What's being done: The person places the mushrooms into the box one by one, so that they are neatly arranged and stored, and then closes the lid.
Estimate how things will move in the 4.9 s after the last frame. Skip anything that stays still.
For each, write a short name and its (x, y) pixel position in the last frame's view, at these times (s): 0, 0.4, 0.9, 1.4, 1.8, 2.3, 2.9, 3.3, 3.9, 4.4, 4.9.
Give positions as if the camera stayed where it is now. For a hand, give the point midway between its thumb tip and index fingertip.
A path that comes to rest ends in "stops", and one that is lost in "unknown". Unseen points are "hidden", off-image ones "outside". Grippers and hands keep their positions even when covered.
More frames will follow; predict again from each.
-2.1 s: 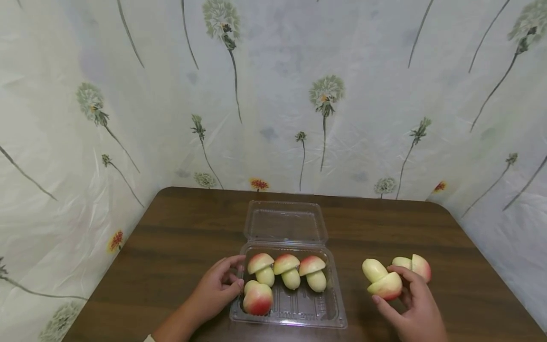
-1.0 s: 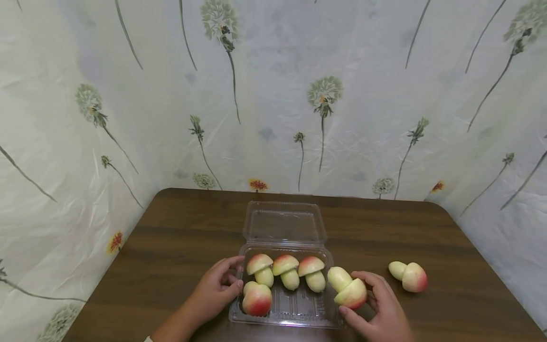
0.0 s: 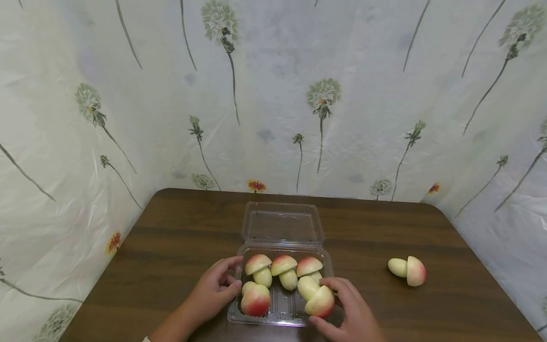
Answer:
red-capped toy mushroom: (316, 297) (310, 300) (303, 300) (297, 300) (296, 299) (292, 297) (287, 298) stops
right hand: (323, 295) (315, 297) (310, 297) (304, 296) (303, 294) (298, 292) (294, 294) (291, 295) (292, 291) (297, 284) (309, 278)

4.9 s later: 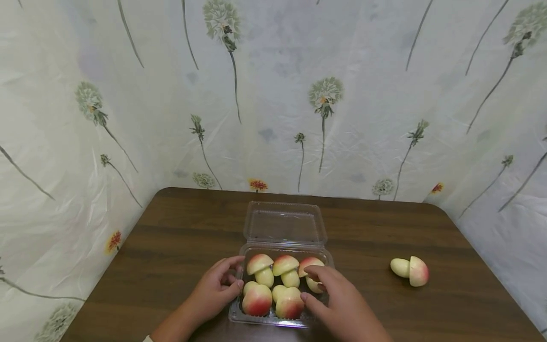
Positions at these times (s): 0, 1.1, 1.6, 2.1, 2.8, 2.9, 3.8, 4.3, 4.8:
right hand: (310, 278) (361, 265) (385, 261) (410, 260) (423, 263) (422, 264) (420, 263) (417, 266) (417, 269)

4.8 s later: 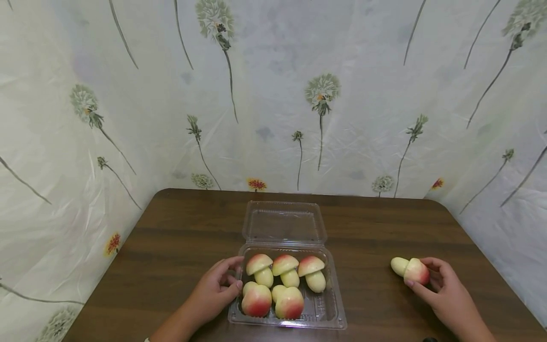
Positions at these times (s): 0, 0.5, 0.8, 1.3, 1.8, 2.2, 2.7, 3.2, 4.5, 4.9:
red-capped toy mushroom: (412, 270) (412, 272) (409, 272) (407, 274) (400, 273) (387, 272) (379, 275) (372, 276) (346, 290) (336, 292)
right hand: (419, 266) (415, 265) (413, 266) (410, 267) (405, 269) (394, 268) (387, 270) (379, 273) (354, 287) (343, 290)

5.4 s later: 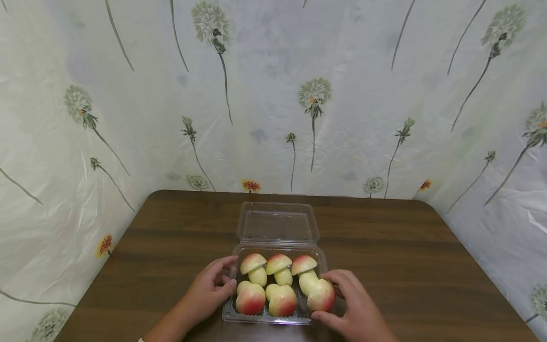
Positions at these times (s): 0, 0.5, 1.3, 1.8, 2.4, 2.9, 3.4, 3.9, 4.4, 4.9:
red-capped toy mushroom: (318, 293) (314, 292) (308, 293) (306, 297) stops
right hand: (325, 291) (321, 292) (313, 289) (313, 292) (314, 290) (339, 263) (349, 253) (351, 245) (351, 235) (346, 229)

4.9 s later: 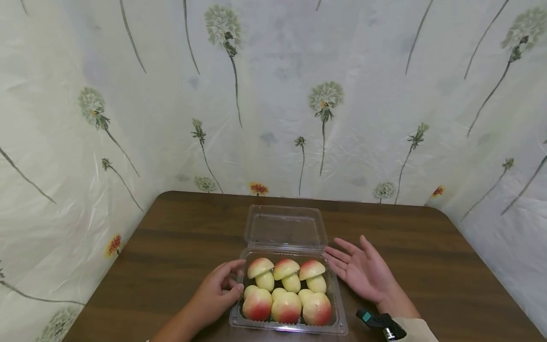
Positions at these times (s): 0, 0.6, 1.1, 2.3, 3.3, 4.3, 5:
clear plastic box with hinged lid: (287, 280) (287, 280) (287, 278) (288, 281) (289, 288) (289, 292) hidden
left hand: (258, 271) (258, 271) (257, 270) (258, 270) (255, 267) (249, 321) unknown
right hand: (355, 234) (349, 229) (347, 225) (343, 227) (338, 260) (345, 293) unknown

